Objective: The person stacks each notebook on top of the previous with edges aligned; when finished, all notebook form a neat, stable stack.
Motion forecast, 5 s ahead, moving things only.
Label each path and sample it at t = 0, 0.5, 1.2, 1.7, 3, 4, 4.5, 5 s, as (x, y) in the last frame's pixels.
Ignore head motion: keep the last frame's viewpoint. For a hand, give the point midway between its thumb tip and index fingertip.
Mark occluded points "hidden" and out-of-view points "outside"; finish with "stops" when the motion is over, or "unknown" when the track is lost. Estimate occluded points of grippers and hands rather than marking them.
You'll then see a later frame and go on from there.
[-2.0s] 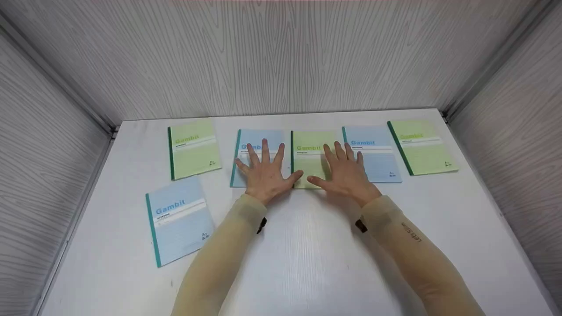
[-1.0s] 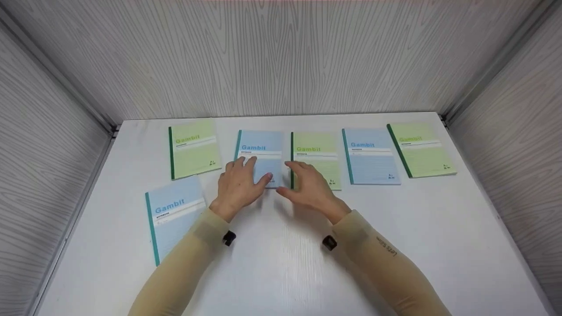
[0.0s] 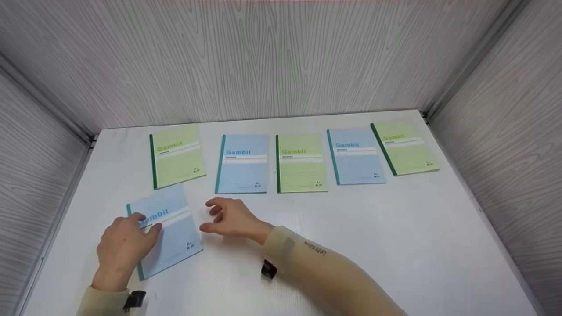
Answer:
light blue Gambit notebook: (165, 230) (165, 230) (164, 230) (163, 228) (205, 206) (295, 167) (310, 160) (305, 161)
left hand: (147, 219) (136, 227) (132, 229) (131, 224) (173, 205) (268, 168) (284, 161) (279, 162)
right hand: (199, 213) (186, 220) (186, 224) (187, 222) (225, 199) (312, 165) (325, 159) (321, 161)

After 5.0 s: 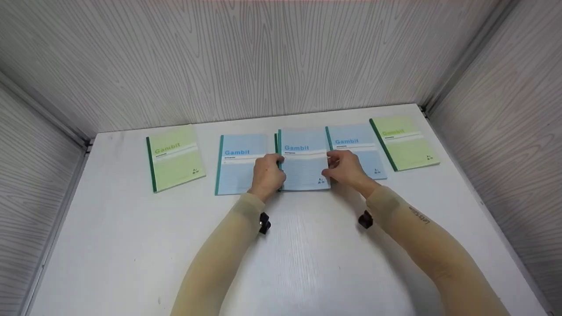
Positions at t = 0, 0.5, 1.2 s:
right hand: (320, 159) (317, 163) (310, 153)

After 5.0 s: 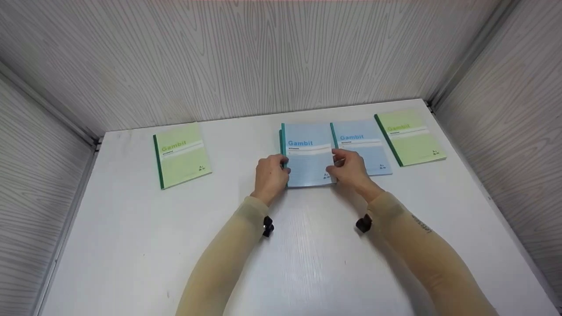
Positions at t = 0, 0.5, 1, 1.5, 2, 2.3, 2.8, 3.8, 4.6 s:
light green Gambit notebook: (182, 155) (182, 155) (182, 155) (182, 155) (182, 155) (182, 155) (182, 155) (179, 161) (188, 176)

